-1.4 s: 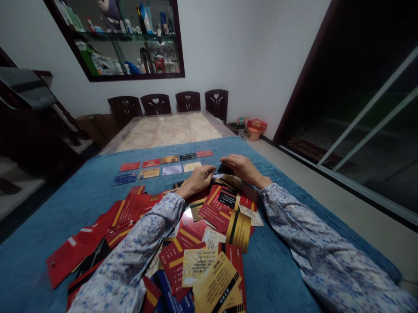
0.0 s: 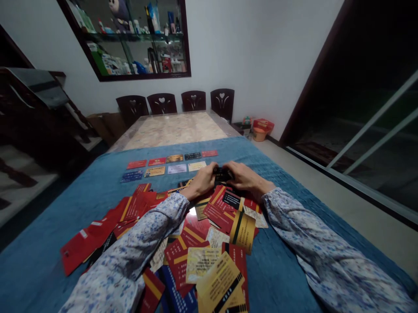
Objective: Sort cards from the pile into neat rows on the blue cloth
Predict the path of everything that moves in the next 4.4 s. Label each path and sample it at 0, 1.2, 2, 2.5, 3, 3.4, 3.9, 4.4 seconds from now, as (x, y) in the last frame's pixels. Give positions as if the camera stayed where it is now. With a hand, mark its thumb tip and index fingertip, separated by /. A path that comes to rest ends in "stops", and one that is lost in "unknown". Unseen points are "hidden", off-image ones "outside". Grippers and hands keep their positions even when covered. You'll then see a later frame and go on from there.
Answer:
black card with gold print: (222, 174) (220, 175) (226, 170) (224, 163) (217, 159) (215, 161) stops
left hand: (213, 176)/(219, 170) (213, 180)/(217, 171) (220, 178)/(223, 168) (219, 170)/(220, 161) (212, 165)/(212, 159) (211, 168)/(211, 162) (210, 168)/(211, 164) (209, 168)/(212, 165)
right hand: (228, 181)/(221, 170) (230, 182)/(219, 170) (233, 177)/(224, 166) (231, 169)/(222, 159) (224, 163)/(218, 158) (223, 166)/(217, 161) stops

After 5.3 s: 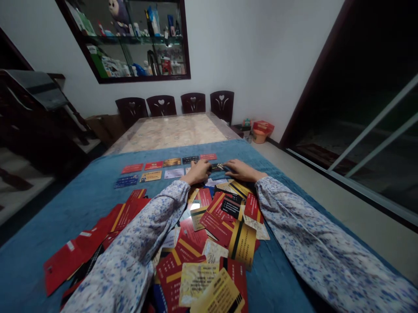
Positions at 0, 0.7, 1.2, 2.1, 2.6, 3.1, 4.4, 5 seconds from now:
gold card: (241, 189) (241, 189) (241, 189) (240, 187) (241, 187) (241, 186) (240, 177) (239, 178)
left hand: (208, 173)/(212, 172) (225, 181)/(232, 177) (230, 192)/(241, 191) (233, 189)/(234, 189) (233, 191)/(235, 191) (235, 188)/(233, 191) (225, 179)/(235, 175) (230, 185)/(240, 175)
right hand: (225, 174)/(221, 166) (231, 178)/(227, 170) (242, 184)/(237, 177) (240, 191)/(237, 187) (241, 191)/(237, 188) (243, 191)/(237, 187) (249, 175)/(241, 172) (248, 181)/(240, 174)

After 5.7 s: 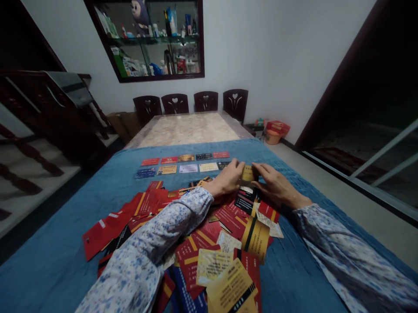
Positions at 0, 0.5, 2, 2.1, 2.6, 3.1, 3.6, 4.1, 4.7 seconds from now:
gold card: (248, 174) (227, 171) (185, 158) stops
left hand: (239, 181)/(246, 170) (218, 176)/(222, 171) (179, 164)/(181, 162) stops
right hand: (253, 180)/(248, 164) (232, 179)/(228, 168) (193, 163)/(190, 159) (193, 162)/(190, 159) (194, 162)/(192, 161) (194, 162)/(191, 161) (195, 160)/(193, 157) (205, 163)/(205, 165) (194, 187)/(193, 188)

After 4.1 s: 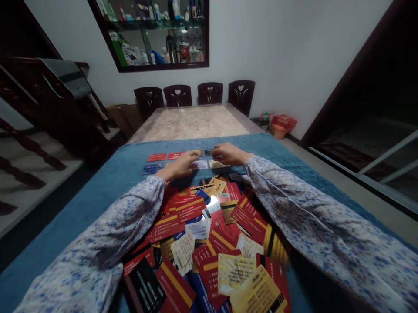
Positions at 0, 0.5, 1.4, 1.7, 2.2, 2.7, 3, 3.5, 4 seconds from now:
red card with yellow stripe: (191, 209) (191, 209) (191, 205) (191, 205) (191, 205) (188, 201) (185, 197) (188, 197) (194, 188)
left hand: (195, 166)/(200, 163) (193, 193)/(196, 193) (190, 223)/(194, 211) (187, 215)/(193, 215) (184, 217)/(192, 215) (177, 215)/(184, 215) (170, 203)/(178, 207) (171, 200)/(177, 205) (179, 203)/(185, 206)
right hand: (216, 158)/(214, 161) (205, 185)/(204, 185) (198, 211)/(197, 207) (200, 211)/(198, 208) (202, 212)/(198, 208) unknown

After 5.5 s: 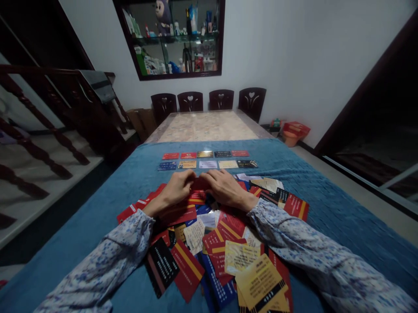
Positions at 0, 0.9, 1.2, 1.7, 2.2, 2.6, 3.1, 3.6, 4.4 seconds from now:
red card with yellow stripe: (200, 183) (199, 181) (198, 179) (184, 167) (171, 156) stops
left hand: (191, 182)/(194, 184) (191, 184)/(201, 175) (192, 186)/(197, 173) (177, 175)/(183, 168) (164, 160)/(169, 159) (164, 158)/(167, 157) (163, 160)/(168, 159) (164, 161)/(169, 160) (162, 164)/(164, 162)
right hand: (205, 188)/(200, 180) (207, 184)/(200, 174) (204, 185)/(201, 173) (195, 174)/(192, 166) (181, 160)/(181, 158) (176, 158)/(177, 157) (178, 160)/(176, 158) (177, 160)/(176, 158) (176, 165)/(173, 164)

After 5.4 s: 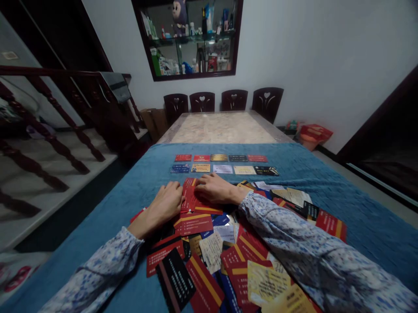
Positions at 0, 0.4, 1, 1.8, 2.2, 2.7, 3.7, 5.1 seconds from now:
red card with yellow stripe: (188, 200) (188, 200) (190, 200) (190, 199) (189, 196) (190, 193) (197, 186) (193, 188)
left hand: (184, 197)/(183, 198) (191, 203)/(191, 202) (191, 208)/(186, 207) (186, 205)/(187, 211) (178, 199)/(190, 195) (176, 197)/(187, 193) (176, 192)/(184, 186) (186, 191)/(191, 183)
right hand: (199, 196)/(196, 194) (197, 200)/(195, 197) (199, 200)/(199, 200) (199, 200)/(195, 200) (201, 192)/(195, 195) (203, 194)/(195, 189) (197, 184)/(192, 185) (203, 195)/(196, 183)

